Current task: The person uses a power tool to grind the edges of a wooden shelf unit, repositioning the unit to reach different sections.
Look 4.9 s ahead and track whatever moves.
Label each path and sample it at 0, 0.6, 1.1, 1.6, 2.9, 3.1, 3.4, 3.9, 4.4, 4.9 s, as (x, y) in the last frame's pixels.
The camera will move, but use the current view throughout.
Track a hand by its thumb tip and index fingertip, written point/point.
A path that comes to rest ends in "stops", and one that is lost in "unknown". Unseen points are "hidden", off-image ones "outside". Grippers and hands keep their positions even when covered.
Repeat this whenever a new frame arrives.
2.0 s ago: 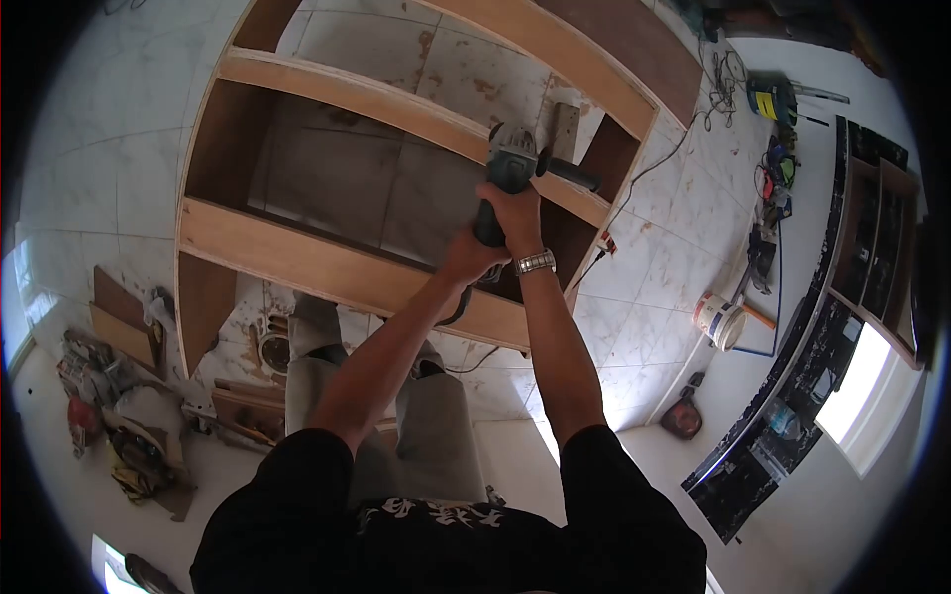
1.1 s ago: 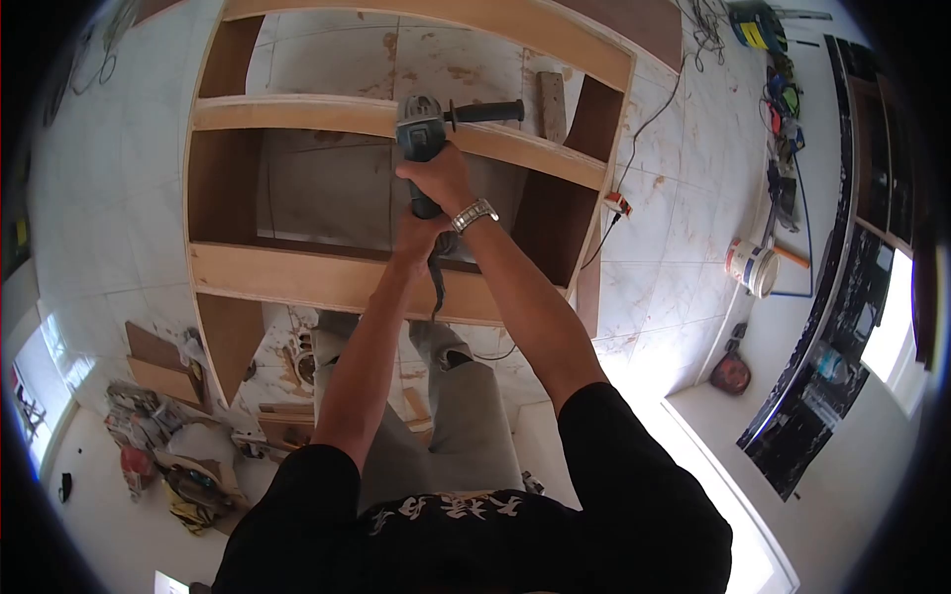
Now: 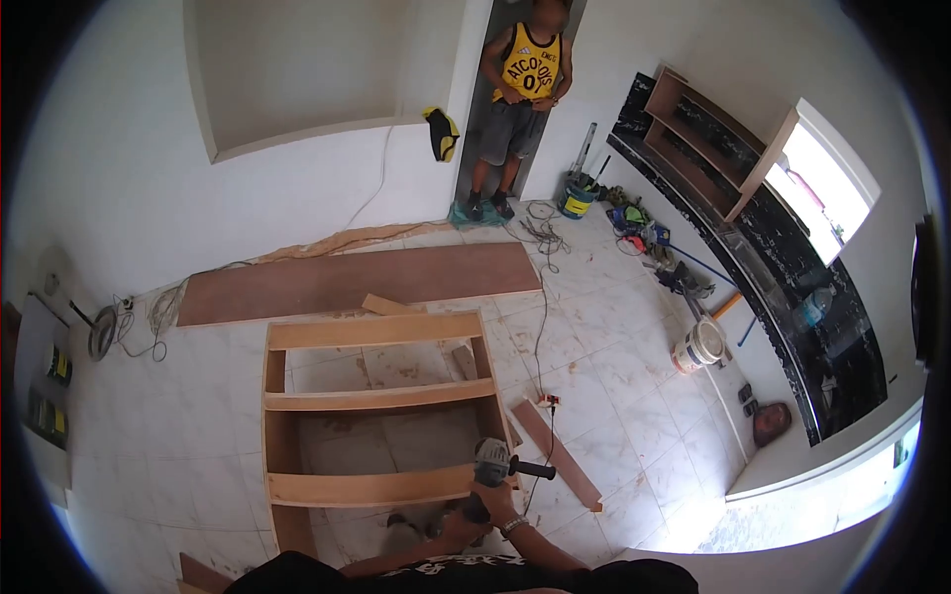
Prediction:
corded angle grinder: (489, 474) (495, 446) (591, 433) (617, 435) (615, 433) (616, 427) (615, 426) (616, 426) (618, 431) (602, 427)
left hand: (491, 524)/(482, 510) (505, 508)/(495, 490) (591, 495)/(575, 478) (614, 495)/(599, 478) (615, 494)/(602, 477) (613, 490)/(601, 471) (614, 488)/(600, 469) (616, 487)/(603, 469) (615, 486)/(602, 466) (603, 491)/(594, 465)
right hand: (469, 482)/(475, 477) (477, 461)/(486, 453) (578, 445)/(577, 440) (600, 450)/(600, 442) (600, 449)/(598, 441) (599, 445)/(599, 437) (601, 444)/(600, 440) (601, 444)/(599, 440) (603, 442)/(604, 433) (585, 445)/(593, 435)

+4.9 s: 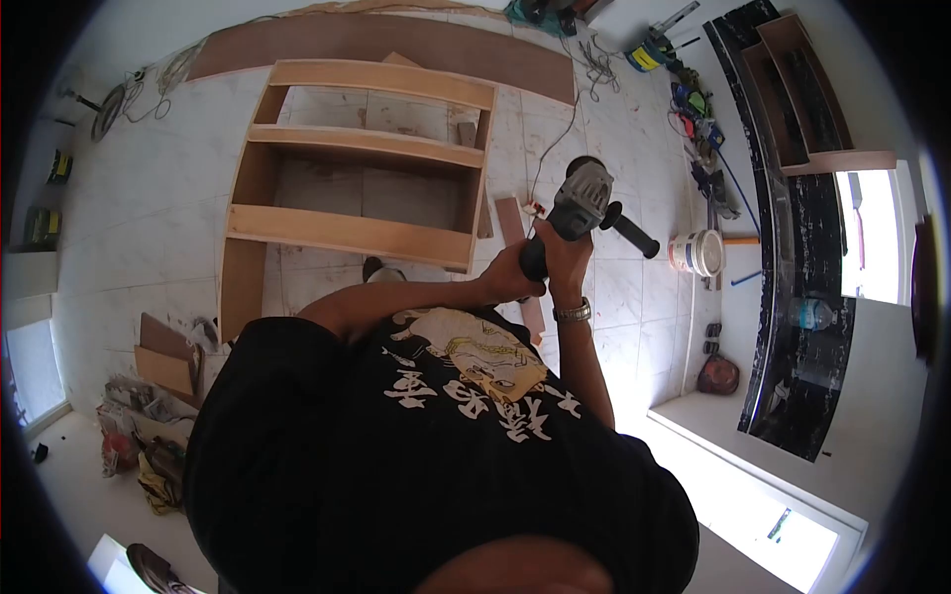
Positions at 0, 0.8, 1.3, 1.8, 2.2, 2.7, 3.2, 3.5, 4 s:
corded angle grinder: (569, 217) (572, 223) (548, 144) (527, 142) (537, 167) (499, 167) (373, 143) (358, 149) (321, 109)
left hand: (541, 291)/(544, 259) (538, 295)/(544, 256) (550, 215)/(535, 191) (543, 206)/(526, 190) (549, 230)/(528, 213) (519, 220)/(502, 212) (401, 170)/(390, 172) (389, 166)/(379, 173) (357, 110)/(349, 125)
right hand: (542, 223)/(555, 220) (534, 220)/(552, 217) (529, 157)/(532, 154) (535, 143)/(522, 142) (521, 177)/(523, 174) (485, 179)/(488, 177) (378, 133)/(375, 147) (355, 136)/(363, 155) (315, 122)/(323, 120)

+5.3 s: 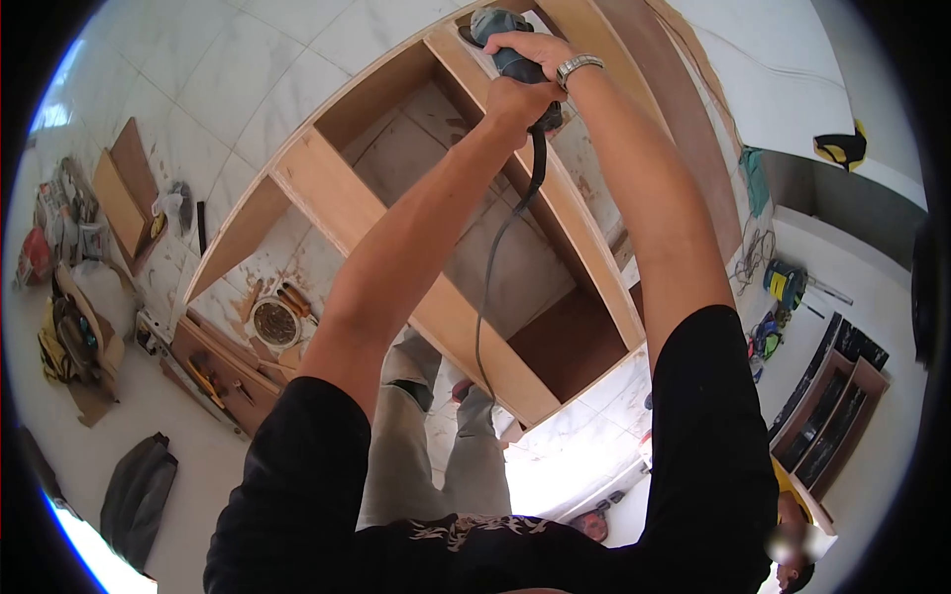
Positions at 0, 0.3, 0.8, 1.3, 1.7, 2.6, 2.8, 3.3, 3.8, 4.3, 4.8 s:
corded angle grinder: (516, 59) (549, 100) (621, 225) (626, 259) (636, 294) (671, 360) (668, 359) (664, 357) (655, 325) (666, 360) (651, 310)
left hand: (569, 93)/(553, 97) (599, 139)/(584, 139) (652, 272)/(643, 269) (651, 309)/(643, 301) (654, 341)/(648, 334) (685, 406)/(680, 392) (684, 404)/(680, 392) (680, 402)/(677, 393) (676, 374)/(670, 364) (683, 405)/(678, 397) (673, 357)/(668, 349)
right hand: (487, 52)/(502, 57) (524, 91)/(536, 96) (598, 213)/(604, 222) (604, 247)/(607, 251) (616, 280)/(617, 283) (658, 369)/(669, 351) (656, 370)/(666, 351) (652, 369)/(664, 351) (641, 337)/(649, 320) (653, 370)/(663, 357) (635, 317)/(643, 308)

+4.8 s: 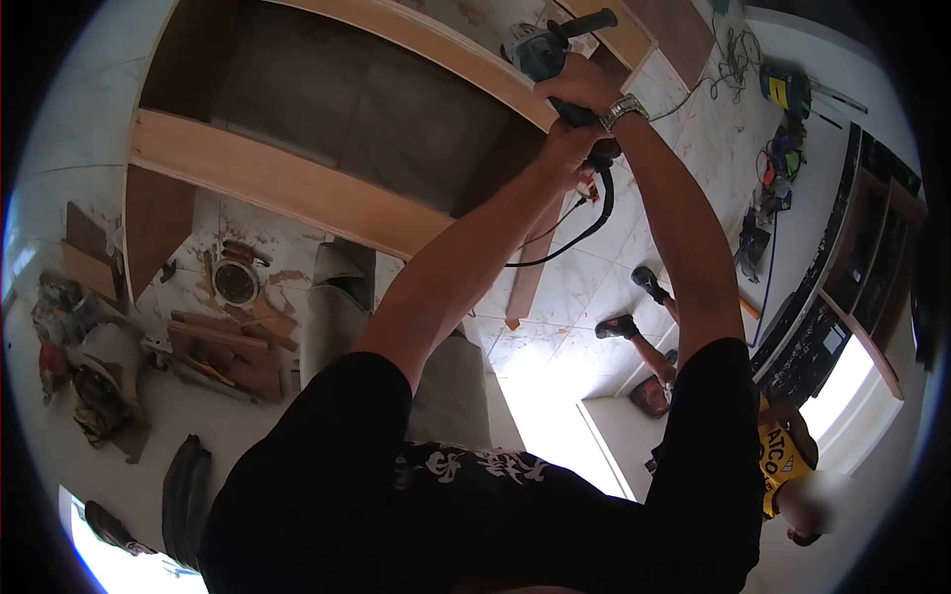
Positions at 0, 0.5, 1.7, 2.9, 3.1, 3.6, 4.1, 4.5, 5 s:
corded angle grinder: (554, 76) (471, 8) (598, 218) (530, 129) (582, 170) (593, 248) (553, 253) (555, 225) (544, 219)
left hand: (615, 126)/(607, 120) (542, 43)/(541, 48) (582, 289)/(572, 258) (542, 202)/(534, 184) (576, 241)/(573, 222) (570, 308)/(572, 268) (516, 292)/(514, 260) (521, 273)/(519, 246) (516, 268)/(510, 245)
right hand: (538, 93)/(556, 84) (456, 28)/(482, 25) (580, 225)/(593, 217) (517, 145)/(544, 137) (560, 174)/(574, 174) (582, 252)/(590, 247) (572, 272)/(588, 264) (558, 226)/(580, 224) (545, 237)/(578, 222)

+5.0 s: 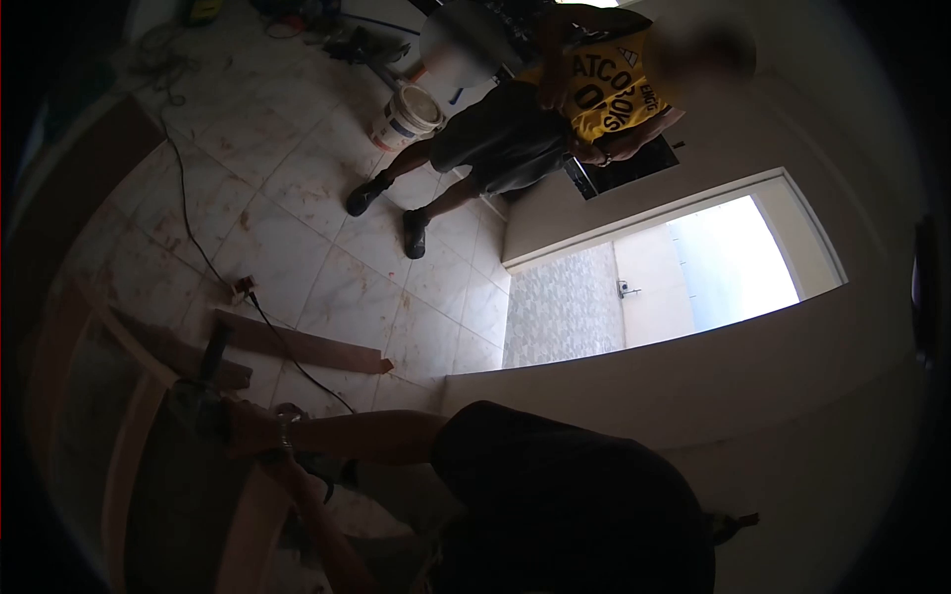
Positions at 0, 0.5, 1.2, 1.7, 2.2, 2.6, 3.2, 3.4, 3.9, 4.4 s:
corded angle grinder: (226, 425) (220, 408) (172, 373) (175, 370) (174, 375) (151, 450) (186, 410) (191, 418) (168, 399) (149, 443)
left hand: (280, 443)/(264, 437) (284, 426)/(263, 417) (231, 373)/(215, 370) (233, 371)/(217, 371) (232, 377)/(217, 374) (197, 443)/(189, 439) (251, 423)/(236, 416) (256, 434)/(236, 428) (223, 409)/(212, 404) (198, 445)/(193, 441)
right hand: (231, 451)/(221, 399) (224, 435)/(222, 395) (182, 399)/(182, 377) (187, 395)/(185, 370) (183, 403)/(183, 380) (166, 471)/(160, 437) (177, 414)/(187, 409) (191, 428)/(190, 419) (172, 421)/(175, 398) (157, 459)/(158, 432)

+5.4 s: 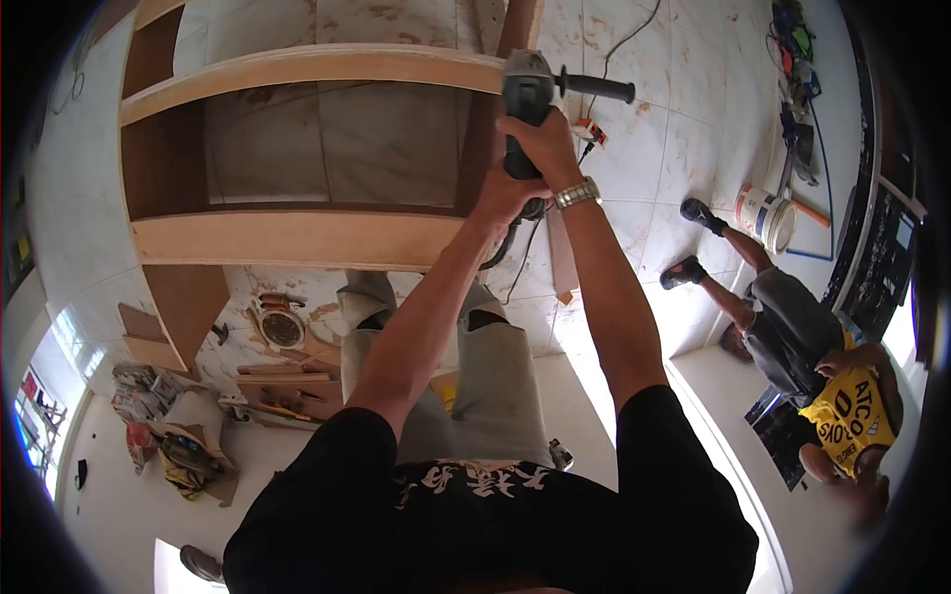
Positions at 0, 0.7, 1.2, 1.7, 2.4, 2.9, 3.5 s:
corded angle grinder: (525, 111) (401, 66) (559, 127) (610, 262) (459, 280) (445, 298) (417, 288)
left hand: (552, 189)/(547, 172) (448, 118)/(450, 118) (564, 218)/(550, 189) (372, 58)/(376, 39) (131, 119)/(137, 97) (115, 108)/(121, 96) (120, 94)/(125, 94)
right hand: (498, 123)/(523, 120) (376, 82)/(412, 80) (535, 134)/(542, 132) (606, 245)/(607, 247) (448, 271)/(460, 265) (433, 286)/(450, 282) (405, 275)/(426, 268)

